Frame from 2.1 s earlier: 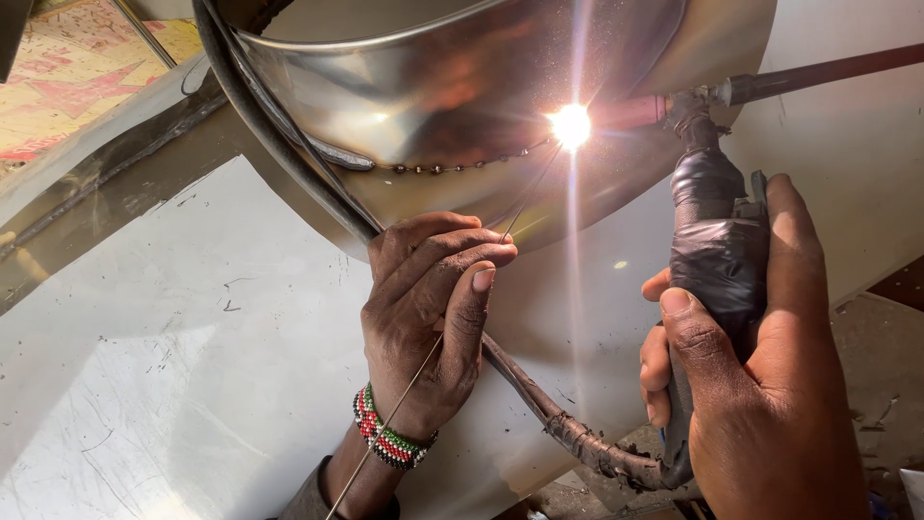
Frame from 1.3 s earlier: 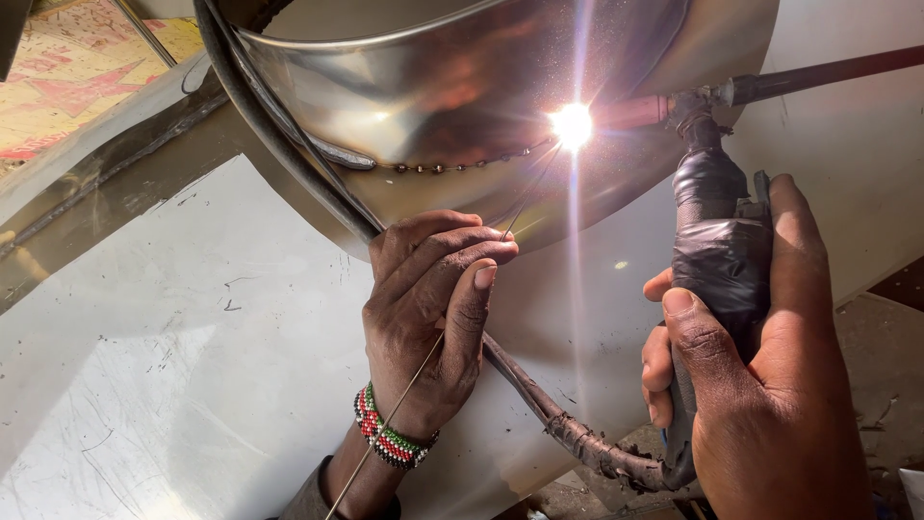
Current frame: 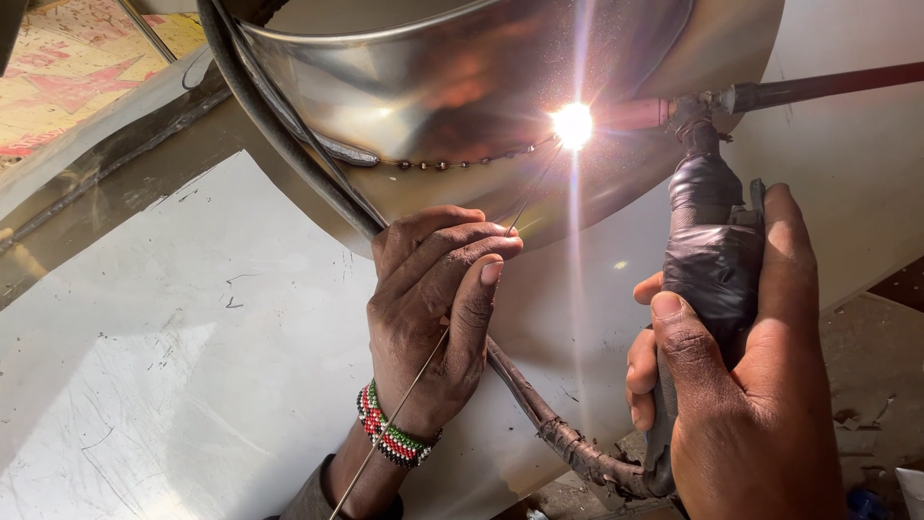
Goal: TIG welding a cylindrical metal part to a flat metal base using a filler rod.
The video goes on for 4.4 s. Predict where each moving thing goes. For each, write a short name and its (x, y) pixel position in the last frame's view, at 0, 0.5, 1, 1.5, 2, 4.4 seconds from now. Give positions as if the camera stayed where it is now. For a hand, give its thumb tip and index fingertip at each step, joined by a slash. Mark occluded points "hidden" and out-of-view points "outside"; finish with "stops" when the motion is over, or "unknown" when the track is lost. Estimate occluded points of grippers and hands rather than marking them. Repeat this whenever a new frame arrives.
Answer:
black TIG welding torch with pink nozzle: (713, 259) (715, 258) (707, 258) (696, 262) (694, 262) hidden
right hand: (676, 293)/(772, 179) (679, 292)/(776, 183) (669, 295)/(766, 181) (661, 298)/(763, 190) (658, 301)/(758, 190) unknown

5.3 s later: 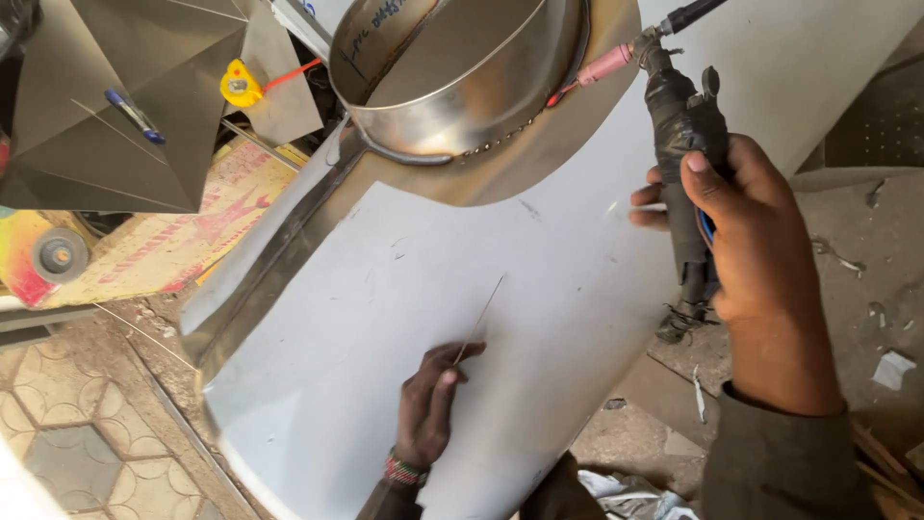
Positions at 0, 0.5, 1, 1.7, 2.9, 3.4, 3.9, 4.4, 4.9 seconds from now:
black TIG welding torch with pink nozzle: (689, 156) (657, 133) (634, 136) (645, 104) (629, 110) (609, 147) (631, 124) (631, 118) (639, 112)
thin metal filler rod: (459, 357) (457, 338) (412, 288) (455, 207) (462, 195) (456, 179) (458, 174) stops
left hand: (446, 370)/(464, 379) (460, 350)/(471, 361) (420, 240)/(454, 269) (469, 170)/(482, 201) (478, 163)/(496, 172) (475, 134)/(490, 156) (476, 136)/(485, 165) (487, 133)/(501, 150) (487, 135)/(502, 146)
right hand: (693, 154)/(676, 161) (657, 134)/(679, 83) (637, 136)/(657, 84) (641, 107)/(665, 60) (616, 119)/(654, 64) (608, 148)/(644, 116) (627, 130)/(647, 86) (626, 123)/(649, 78) (633, 118)/(655, 67)

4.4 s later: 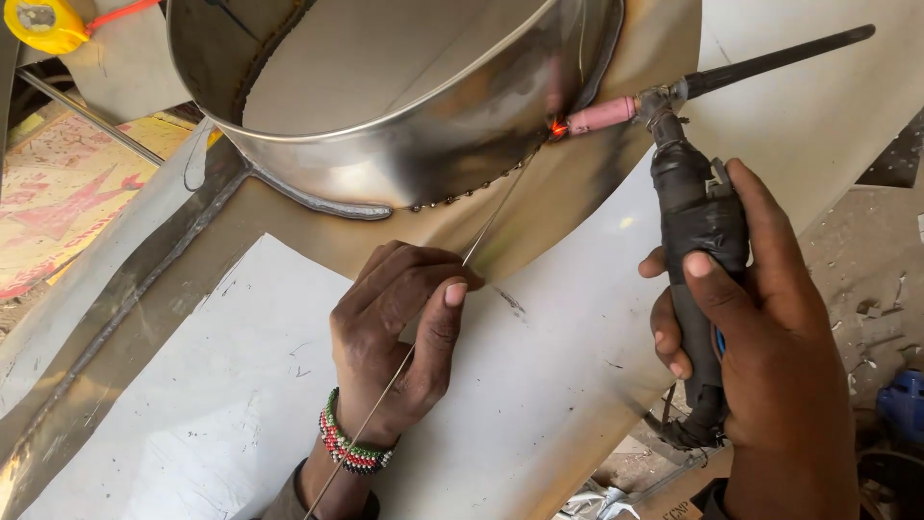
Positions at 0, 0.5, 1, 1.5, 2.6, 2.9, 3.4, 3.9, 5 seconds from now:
black TIG welding torch with pink nozzle: (702, 235) (717, 227) (679, 255) (713, 236) (689, 242) (731, 217) (723, 214) stops
thin metal filler rod: (417, 339) (409, 338) (406, 341) (386, 342) (390, 336) (392, 336) (397, 331) (408, 325) (413, 317)
left hand: (455, 280)/(477, 289) (454, 273)/(479, 276) (441, 278)/(467, 283) (419, 281)/(449, 294) (417, 276)/(447, 292) (415, 280)/(444, 287) (428, 275)/(459, 270) (449, 267)/(468, 265) (453, 272)/(478, 249)
right hand: (699, 255)/(735, 160) (712, 249)/(749, 143) (698, 263)/(680, 198) (712, 256)/(755, 166) (686, 259)/(722, 171) (735, 225)/(724, 145) (724, 233)/(734, 135) (719, 237)/(734, 133) (718, 241)/(738, 131)

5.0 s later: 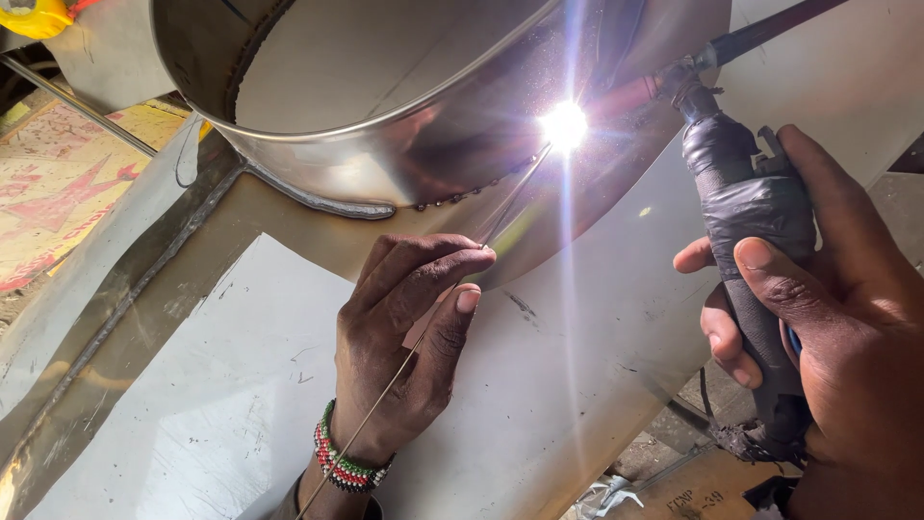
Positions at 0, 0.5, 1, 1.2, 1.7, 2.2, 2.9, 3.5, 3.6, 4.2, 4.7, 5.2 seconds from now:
black TIG welding torch with pink nozzle: (755, 222) (747, 228) (744, 231) (743, 232) (743, 233) (735, 238) (734, 241) (730, 246) (731, 245) (727, 250) stops
right hand: (753, 254)/(777, 130) (747, 252)/(768, 138) (740, 261)/(774, 141) (744, 260)/(765, 142) (739, 263)/(773, 144) (729, 269)/(771, 149) (725, 276)/(764, 156) (719, 278)/(760, 159) (720, 274)/(760, 160) (714, 285)/(759, 160) stops

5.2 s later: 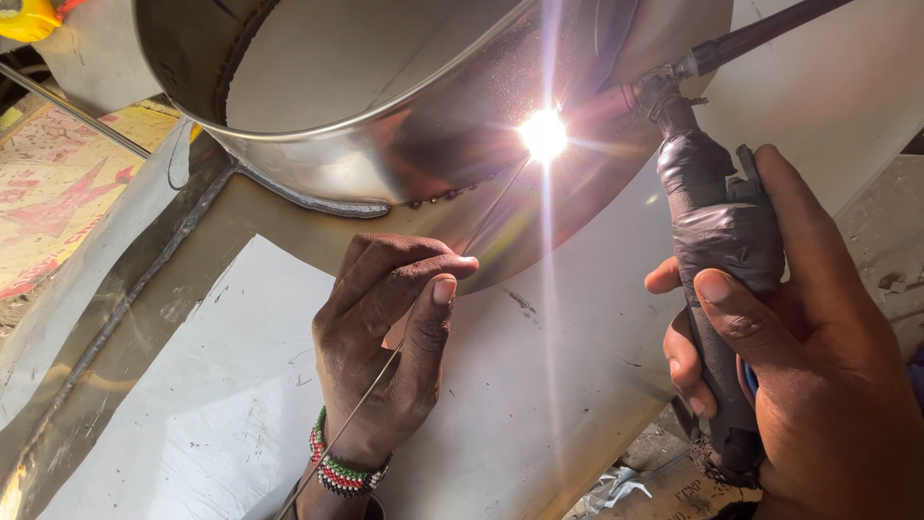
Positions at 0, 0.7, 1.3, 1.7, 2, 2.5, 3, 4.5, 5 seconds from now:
black TIG welding torch with pink nozzle: (725, 246) (719, 251) (716, 253) (711, 256) (710, 258) (709, 259) (706, 262) (700, 266) (699, 265)
right hand: (711, 281)/(760, 146) (703, 289)/(754, 154) (701, 292)/(755, 159) (696, 293)/(747, 165) (696, 297)/(746, 165) (692, 298)/(744, 163) (689, 302)/(744, 168) (683, 307)/(738, 169) (683, 305)/(737, 170)

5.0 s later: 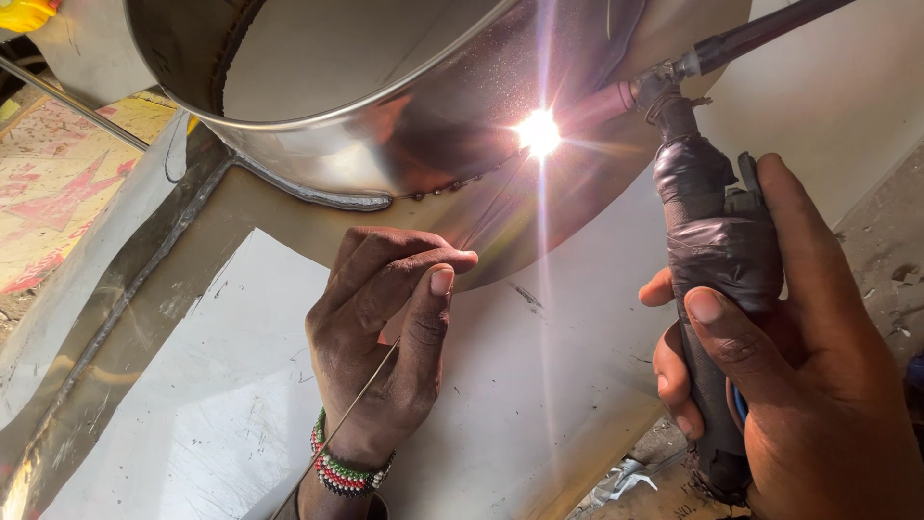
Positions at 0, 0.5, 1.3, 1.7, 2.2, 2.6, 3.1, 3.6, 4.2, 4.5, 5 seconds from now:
black TIG welding torch with pink nozzle: (722, 260) (722, 263) (721, 262) (721, 262) (705, 268) (700, 271) (697, 274) stops
right hand: (705, 302)/(764, 157) (704, 302)/(758, 159) (703, 301)/(766, 157) (704, 303)/(766, 163) (690, 312)/(751, 172) (687, 314)/(751, 175) (683, 312)/(750, 177) (681, 313)/(744, 179) (687, 312)/(748, 179) (686, 315)/(745, 180) (679, 313)/(740, 181)

